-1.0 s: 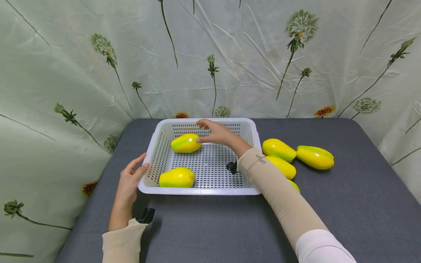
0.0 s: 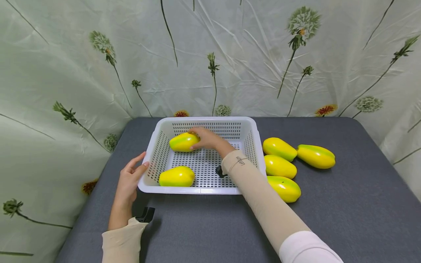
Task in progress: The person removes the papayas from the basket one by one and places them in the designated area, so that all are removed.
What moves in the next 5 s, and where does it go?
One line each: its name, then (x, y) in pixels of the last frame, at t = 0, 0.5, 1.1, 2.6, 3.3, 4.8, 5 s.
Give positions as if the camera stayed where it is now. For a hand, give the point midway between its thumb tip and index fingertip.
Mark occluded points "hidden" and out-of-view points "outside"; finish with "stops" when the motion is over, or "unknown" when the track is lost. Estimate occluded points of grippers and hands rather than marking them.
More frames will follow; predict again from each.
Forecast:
yellow-green papaya: (184, 142) (184, 142) (184, 139) (198, 125) (223, 129) (316, 160) (318, 165)
right hand: (186, 141) (185, 140) (186, 136) (206, 124) (232, 127) (329, 166) (333, 171)

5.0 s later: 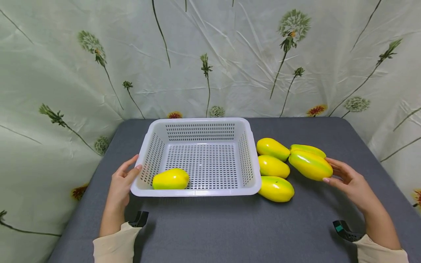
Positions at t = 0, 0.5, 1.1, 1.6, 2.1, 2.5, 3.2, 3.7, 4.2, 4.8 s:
yellow-green papaya: (310, 165) (310, 172) stops
right hand: (324, 170) (322, 175) (321, 176) (325, 169) (316, 151) (289, 137) (222, 133) (187, 152) (171, 166) (170, 178)

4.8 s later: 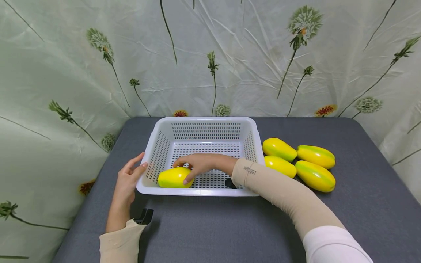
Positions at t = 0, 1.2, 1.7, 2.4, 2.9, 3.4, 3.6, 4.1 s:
yellow-green papaya: (176, 178) (177, 164) (190, 152) (211, 149) (238, 154) (264, 162) (277, 164) (311, 178)
right hand: (175, 177) (182, 161) (196, 150) (219, 148) (248, 155) (277, 163) (290, 166) (323, 182)

